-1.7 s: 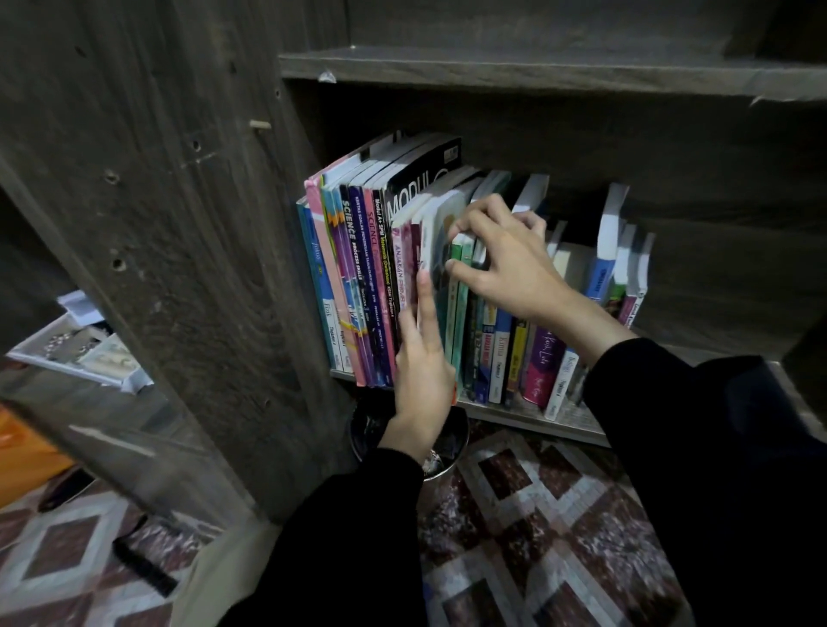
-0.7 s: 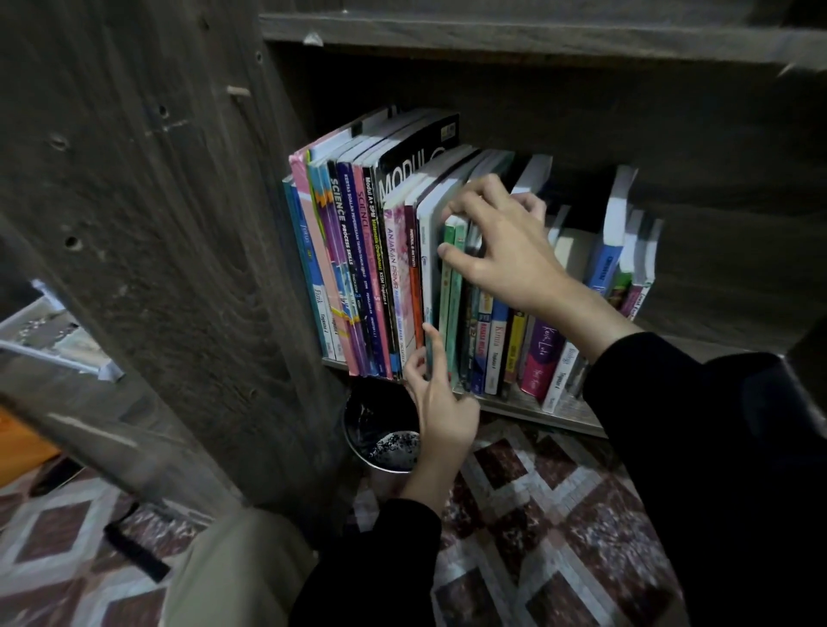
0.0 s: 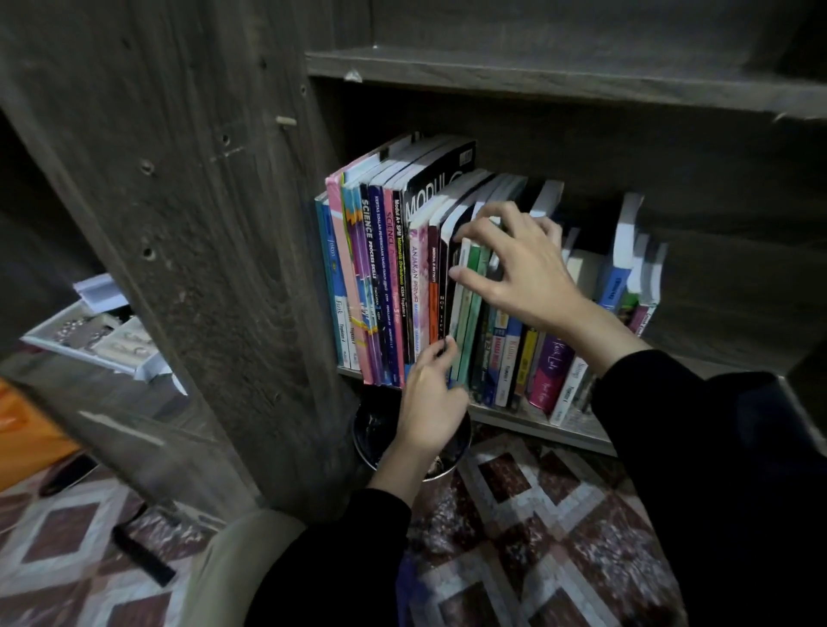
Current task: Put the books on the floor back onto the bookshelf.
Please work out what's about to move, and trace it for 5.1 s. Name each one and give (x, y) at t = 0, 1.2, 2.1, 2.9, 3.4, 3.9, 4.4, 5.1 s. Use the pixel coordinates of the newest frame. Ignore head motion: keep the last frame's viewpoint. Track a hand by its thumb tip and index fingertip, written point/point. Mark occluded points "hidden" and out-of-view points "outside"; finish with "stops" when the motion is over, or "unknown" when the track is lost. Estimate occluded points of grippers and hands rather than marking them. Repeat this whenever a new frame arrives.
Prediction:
thin pale green and white book: (457, 297) (442, 264) stops
blue Fokus Kimia textbook: (341, 291) (345, 260) (340, 294) (388, 469) (451, 465) (424, 408) (491, 337) (503, 266)
left hand: (450, 380)/(451, 327) (364, 249)/(340, 183) (336, 273)/(323, 240) (384, 355)/(391, 280) (459, 362)/(475, 288) (426, 287)/(438, 193) (503, 180)/outside (506, 191)/(523, 106)
right hand: (453, 265)/(458, 238) (364, 226)/(344, 163) (363, 223)/(345, 161) (450, 188)/(446, 169) (493, 290)/(479, 258) (501, 291)/(490, 251) (518, 293)/(509, 260) (513, 297)/(503, 267)

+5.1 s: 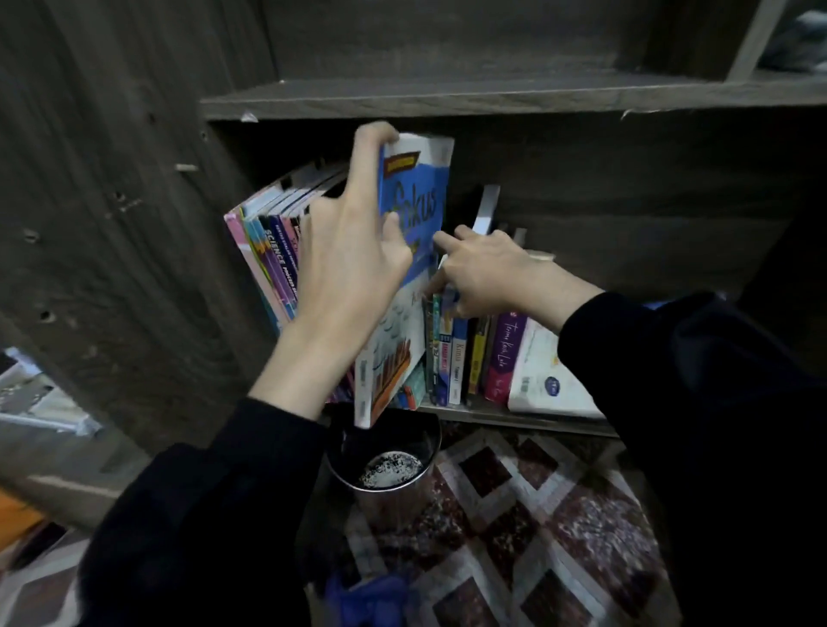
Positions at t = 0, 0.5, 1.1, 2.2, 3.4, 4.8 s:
blue Fokus Kimia textbook: (403, 278) (430, 287) (417, 300) (409, 304) (417, 308) (417, 308)
blue Fokus Kimia textbook: (459, 336) (459, 336) (479, 325) (465, 288) (462, 298) (462, 298)
bunch of small purple, red and yellow books: (495, 352) (495, 352) (495, 352) (495, 352) (588, 352) (461, 350)
left hand: (390, 210)/(387, 134) (423, 277)/(408, 228) (416, 327)/(385, 250) (447, 358)/(405, 262) (610, 417)/(607, 330) (532, 476)/(540, 447)
right hand: (439, 301)/(429, 273) (444, 302)/(429, 286) (439, 302)/(419, 280) (437, 375)/(469, 303) (648, 317)/(631, 342) (596, 452)/(584, 444)

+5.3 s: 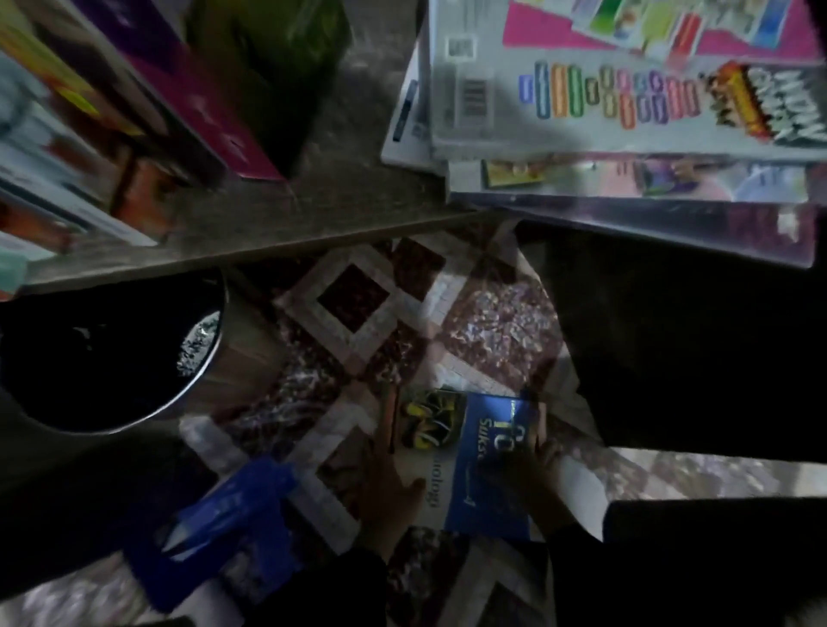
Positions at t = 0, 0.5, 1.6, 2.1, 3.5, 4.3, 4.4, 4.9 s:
blue Fokus Biologi textbook: (450, 492) (459, 462) hidden hidden hidden hidden hidden hidden

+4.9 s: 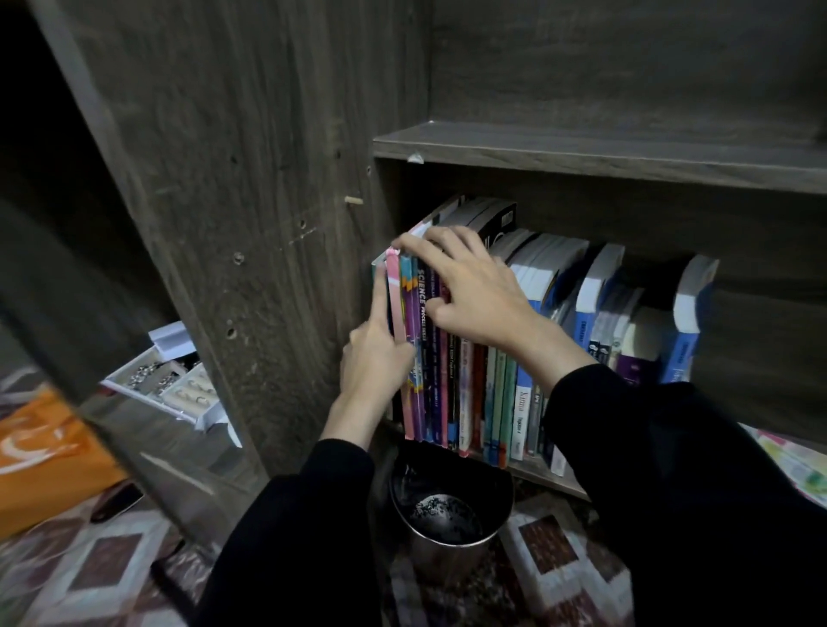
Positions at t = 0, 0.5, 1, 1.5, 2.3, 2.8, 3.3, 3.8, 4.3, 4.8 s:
blue Fokus Fizik textbook: (382, 291) (386, 310) (382, 350) (383, 381) (521, 553) (562, 593) (592, 584) (658, 454) (578, 385) (613, 361)
left hand: (404, 335)/(378, 255) (404, 322)/(382, 263) (396, 355)/(367, 324) (380, 364)/(356, 304) (493, 436)/(520, 358) (508, 446)/(547, 367) (493, 423)/(539, 334) (545, 305)/(605, 148) (505, 276)/(534, 185) (549, 308)/(557, 237)
right hand: (428, 300)/(401, 233) (431, 299)/(404, 234) (432, 300)/(403, 233) (430, 301)/(401, 233) (542, 341)/(533, 313) (529, 362)/(551, 343) (541, 366)/(557, 349) (568, 344)/(577, 306) (550, 365)/(566, 350) (555, 369)/(568, 351)

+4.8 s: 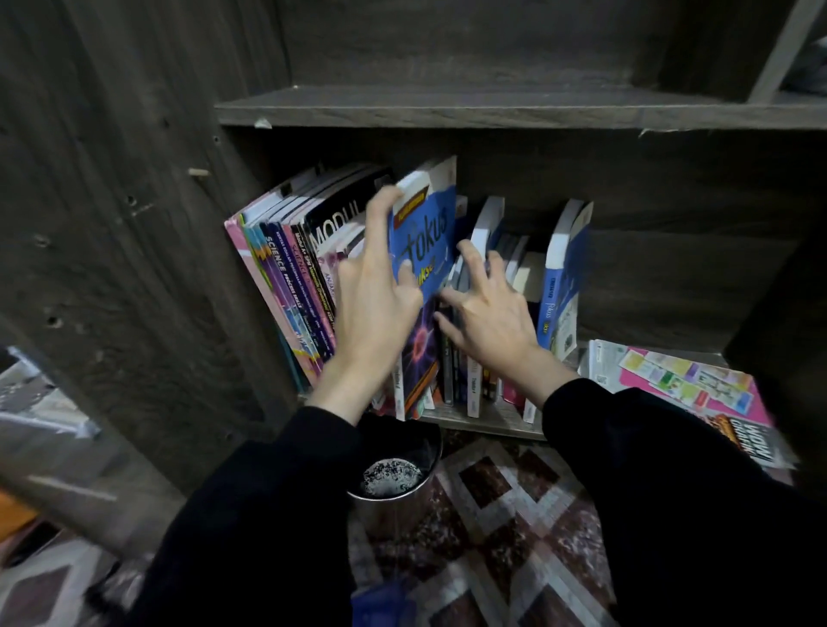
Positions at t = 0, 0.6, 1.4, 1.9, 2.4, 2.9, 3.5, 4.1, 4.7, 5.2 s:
blue Fokus Biologi textbook: (560, 304) (560, 304) (555, 302) (536, 283) stops
blue Fokus Fizik textbook: (424, 291) (415, 308) stops
teal Strategi Pendidikan Islam workbook: hidden hidden hidden hidden hidden (253, 286) (239, 311) (237, 390) (357, 469) (354, 435)
left hand: (408, 259)/(398, 189) (434, 380)/(391, 324) (471, 424)/(418, 370) (377, 354)/(332, 312) (292, 307)/(242, 248) (287, 269)/(234, 216) (253, 326)/(219, 292) (227, 344)/(191, 248) (351, 380)/(337, 272) (337, 358)/(348, 246)
right hand: (443, 319)/(452, 300) (445, 317)/(429, 267) (481, 384)/(556, 331) (453, 279)/(497, 219) (291, 262)/(236, 200) (293, 262)/(256, 195) (297, 261)/(255, 193) (294, 260)/(249, 198) (440, 327)/(435, 286) (437, 328)/(445, 301)

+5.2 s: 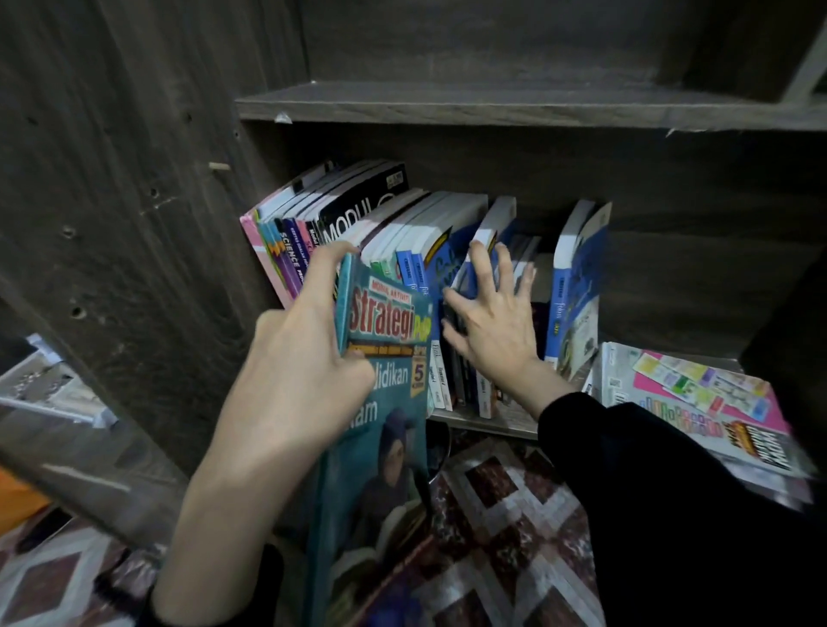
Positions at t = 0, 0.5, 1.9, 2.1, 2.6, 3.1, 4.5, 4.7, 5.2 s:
blue Fokus Biologi textbook: (574, 304) (574, 304) (574, 304) (574, 304) (591, 302) (598, 299) (598, 299) (602, 296) (605, 291)
teal Strategi Pendidikan Islam workbook: (375, 433) (401, 303) (448, 304) (464, 278) stops
left hand: (356, 355)/(370, 243) (354, 208)/(355, 74) (468, 433)/(431, 369) (486, 400)/(433, 348) (496, 389)/(443, 353) (461, 348)/(451, 293) (503, 306)/(479, 250) (495, 298)/(481, 243) (484, 307)/(470, 258)
right hand: (450, 327)/(459, 300) (467, 309)/(459, 271) (523, 363)/(563, 315) (568, 391)/(613, 341) (574, 317)/(565, 318) (601, 282)/(615, 257) (538, 300)/(553, 238) (546, 307)/(543, 250) (545, 308)/(542, 249)

